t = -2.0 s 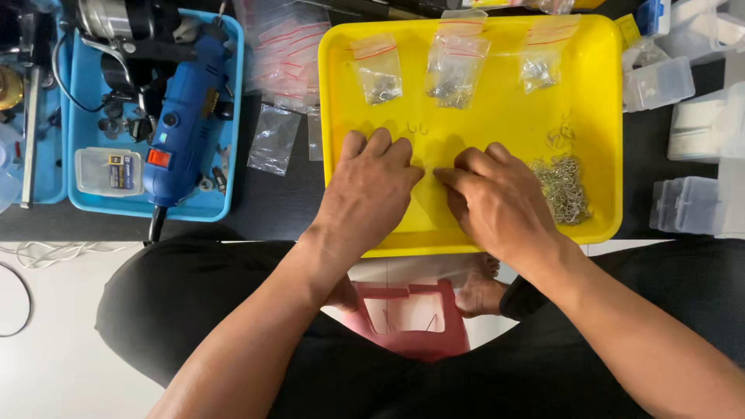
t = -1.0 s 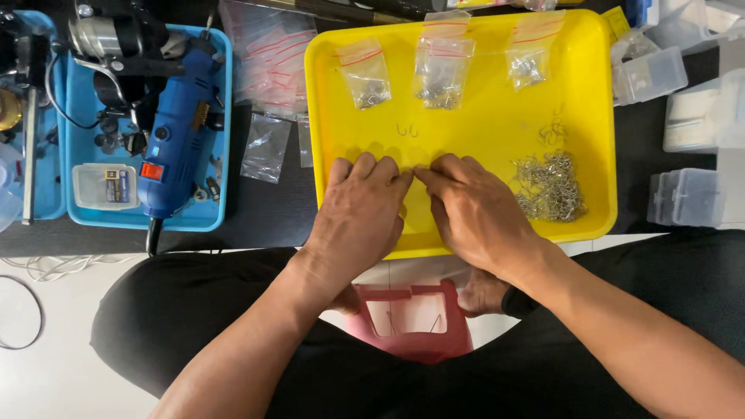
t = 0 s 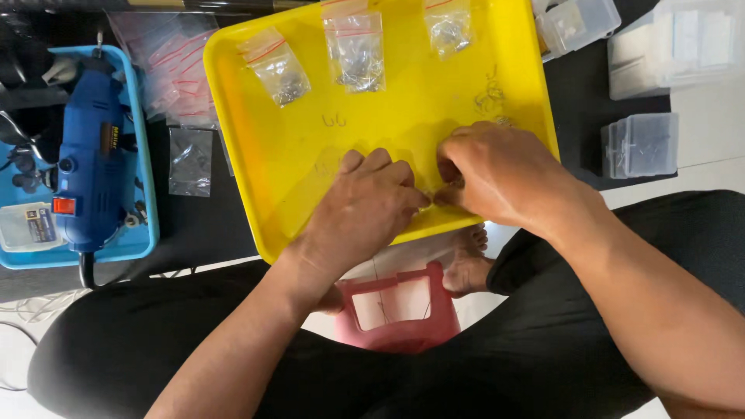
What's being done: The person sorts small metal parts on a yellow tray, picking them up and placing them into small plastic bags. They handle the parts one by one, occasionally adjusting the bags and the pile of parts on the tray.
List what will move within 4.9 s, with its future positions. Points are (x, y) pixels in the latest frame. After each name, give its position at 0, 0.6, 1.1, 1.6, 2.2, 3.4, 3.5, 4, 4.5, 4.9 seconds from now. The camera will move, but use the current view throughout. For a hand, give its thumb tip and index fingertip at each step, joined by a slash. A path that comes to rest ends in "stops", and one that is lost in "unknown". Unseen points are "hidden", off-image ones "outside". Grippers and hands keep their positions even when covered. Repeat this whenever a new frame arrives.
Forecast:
small metal fish hook: (432, 197) (425, 190) (393, 192) (381, 190) (372, 178) (330, 206) (329, 205) hidden hidden hidden
left hand: (413, 209)/(427, 204) (368, 191)/(387, 189) (356, 194)/(368, 194) (328, 188)/(346, 187) (357, 199)/(358, 188) (324, 203)/(317, 190) (321, 202)/(313, 191) (389, 175)/(390, 180) (364, 178)/(366, 172) (364, 187)/(372, 190)
right hand: (447, 190)/(457, 178) (444, 184)/(438, 184) (399, 192)/(400, 189) (394, 192)/(393, 180) (396, 186)/(386, 175) (346, 208)/(357, 210) (356, 192)/(352, 202) (418, 181)/(428, 174) (411, 181)/(428, 169) (427, 182)/(436, 183)

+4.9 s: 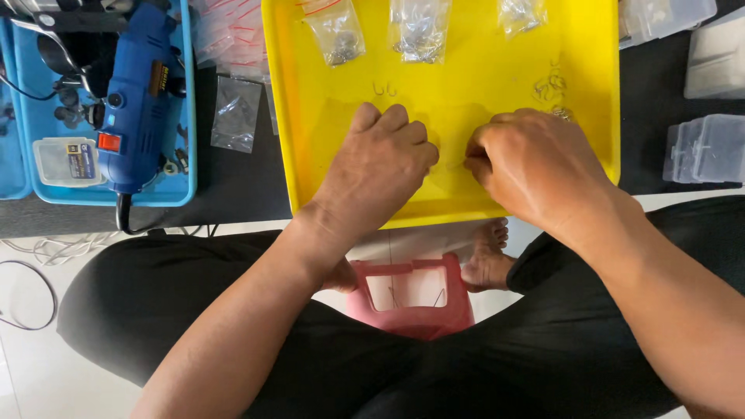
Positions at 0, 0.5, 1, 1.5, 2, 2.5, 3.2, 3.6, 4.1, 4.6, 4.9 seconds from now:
small metal fish hook: hidden hidden (427, 158) (419, 160) (404, 168) (389, 170) (398, 123) hidden hidden hidden hidden
small clump of fish hooks: hidden hidden hidden hidden hidden hidden hidden hidden (518, 165) (465, 178) (464, 167)
left hand: (414, 159)/(422, 164) (417, 153)/(407, 169) (356, 128)/(352, 123) (399, 168)/(411, 162) (381, 158)/(368, 163) (338, 112)/(334, 96) (358, 127)/(369, 125) (392, 152)/(412, 158) (418, 160)/(421, 163) (423, 164)/(436, 152) (418, 163)/(429, 152)
right hand: (480, 161)/(489, 164) (460, 160)/(480, 169) (443, 149)/(434, 150) (427, 157)/(432, 152) (408, 167)/(406, 161) (393, 169)/(397, 164) (400, 125)/(402, 117) (508, 120)/(506, 111) (528, 174)/(535, 163) (476, 183)/(481, 176) (469, 165)/(466, 162)

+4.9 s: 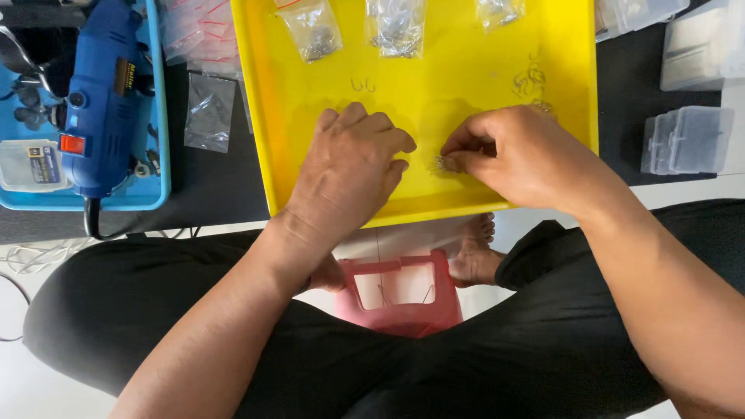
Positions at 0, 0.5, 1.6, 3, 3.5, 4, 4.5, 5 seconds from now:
small clump of fish hooks: (443, 163) (469, 162) hidden hidden hidden hidden hidden hidden
small metal fish hook: hidden hidden hidden hidden (448, 171) (448, 170) (442, 165) (381, 165)
left hand: (398, 160)/(408, 148) (413, 176)/(417, 150) (409, 162)/(405, 169) (340, 115)/(338, 115) (355, 126)/(354, 124) (373, 144)/(376, 142) (368, 141)/(373, 138) (344, 112)/(345, 111)
right hand: (448, 161)/(446, 158) (476, 161)/(469, 152) (442, 168)/(449, 174) (397, 125)/(398, 128) (421, 110)/(418, 107) (465, 169)/(473, 175) (454, 167)/(458, 173) (389, 165)/(417, 193)

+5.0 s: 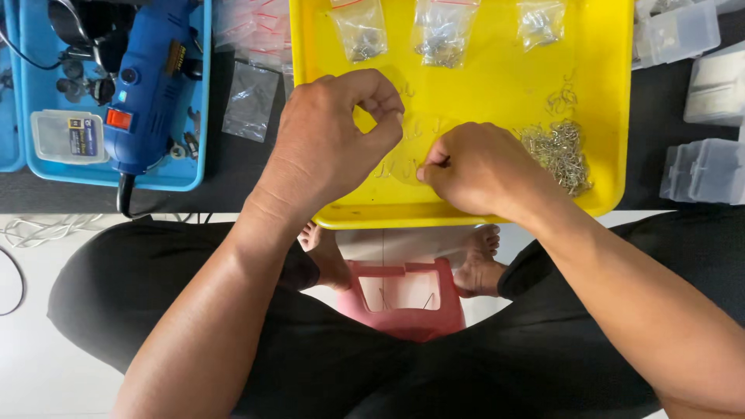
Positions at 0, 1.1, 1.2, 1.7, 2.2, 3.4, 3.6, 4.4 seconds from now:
small metal fish hook: (418, 169) (452, 146) (459, 135) (429, 165) hidden hidden hidden hidden
left hand: (391, 114)/(391, 114) (437, 131)/(442, 129) (434, 136)/(441, 135) (394, 171)/(410, 176) (385, 173)/(394, 178) (339, 127)/(362, 109) (344, 127)/(366, 110) (368, 140)/(379, 119)
right hand: (422, 170)/(448, 199) (459, 157)/(461, 144) (466, 139)/(468, 131) (445, 165)/(435, 161) (488, 179)/(488, 171) (474, 125)/(466, 114) (467, 129)/(459, 117) (513, 165)/(507, 158)

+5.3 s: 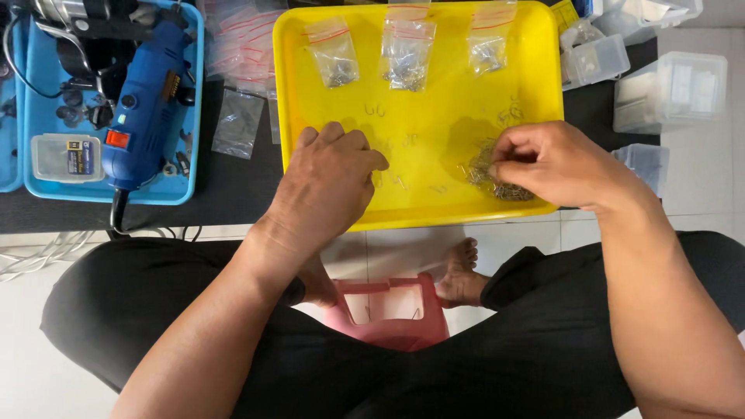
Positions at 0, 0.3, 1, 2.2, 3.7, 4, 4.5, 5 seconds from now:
left hand: (367, 177)/(381, 167) (374, 177)/(385, 172) (339, 169)/(352, 158) (347, 191)/(351, 171) (386, 173)/(401, 186) (380, 169)/(414, 173) (378, 152)/(405, 159) (382, 174)/(417, 195)
right hand: (498, 175)/(494, 174) (462, 185)/(462, 189) (414, 172)/(418, 176) (412, 178)/(407, 172) (431, 182)/(432, 182) (484, 157)/(485, 156) (449, 161)/(451, 155) (436, 165)/(439, 159)

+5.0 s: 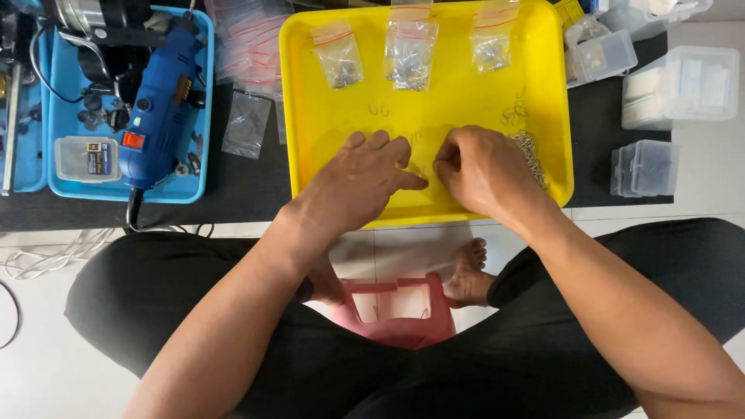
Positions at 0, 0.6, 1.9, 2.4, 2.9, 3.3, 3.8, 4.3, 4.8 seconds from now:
small metal fish hook: hidden hidden hidden (509, 151) (446, 155) (438, 148) (457, 129) (468, 117) (459, 139)
left hand: (385, 172)/(420, 192) (386, 171)/(415, 189) (384, 171)/(415, 168) (384, 174)/(413, 169) (438, 162)/(435, 143) (427, 143)/(428, 135) (416, 115)/(414, 123) (427, 123)/(429, 135) (422, 99)/(440, 98)
right hand: (439, 162)/(442, 157) (442, 163)/(442, 157) (506, 162)/(505, 160) (513, 146)/(507, 150) (455, 150)/(448, 152) (448, 146)/(441, 151) (462, 131)/(458, 129) (473, 122)/(467, 120) (463, 138)/(457, 127)

